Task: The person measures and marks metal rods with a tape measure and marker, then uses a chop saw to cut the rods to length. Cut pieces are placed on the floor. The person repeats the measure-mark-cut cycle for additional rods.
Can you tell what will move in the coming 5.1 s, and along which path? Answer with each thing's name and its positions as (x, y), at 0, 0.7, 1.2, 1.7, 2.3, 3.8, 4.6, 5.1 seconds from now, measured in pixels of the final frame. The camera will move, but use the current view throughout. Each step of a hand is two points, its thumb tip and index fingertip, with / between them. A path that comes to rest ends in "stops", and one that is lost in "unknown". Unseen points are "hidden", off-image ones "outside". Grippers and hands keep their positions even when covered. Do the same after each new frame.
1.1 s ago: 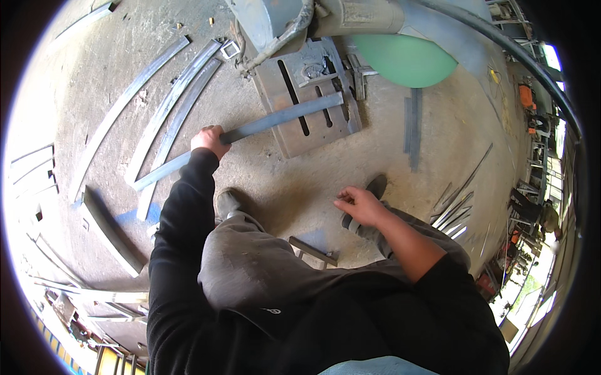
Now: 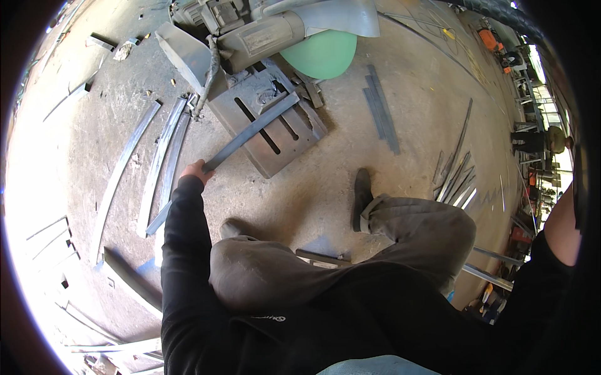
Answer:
flat grey metal bar: (230, 148) (233, 151) (222, 143) (220, 144) (220, 143) (209, 144) stops
grey chop saw with long lever handle: (268, 37) (269, 41) (270, 40) (271, 66) (255, 79) (245, 86) stops
left hand: (213, 173)/(204, 168) (216, 171)/(208, 174) (209, 160)/(200, 162) (210, 158)/(200, 160) (207, 160)/(194, 164) (202, 159)/(188, 161) (200, 158)/(189, 157) (199, 159)/(185, 156)

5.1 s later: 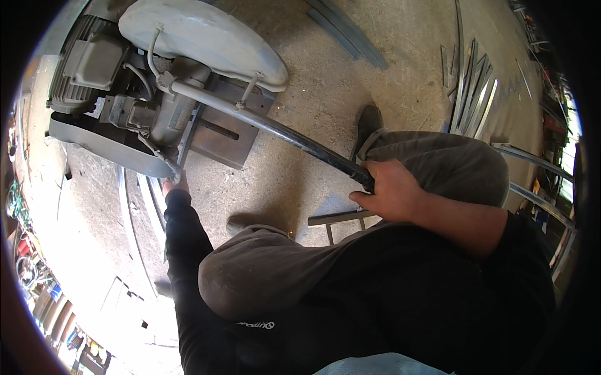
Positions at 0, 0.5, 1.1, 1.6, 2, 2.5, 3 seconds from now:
flat grey metal bar: (183, 153) (184, 152) (183, 153) (186, 150) (186, 151) (181, 166) (181, 165)
right hand: (354, 195)/(366, 180) (352, 194)/(364, 180) (353, 192)/(364, 182) (352, 190)/(364, 180) (352, 189)/(363, 178) (352, 186)/(362, 175) (354, 182)/(366, 172)

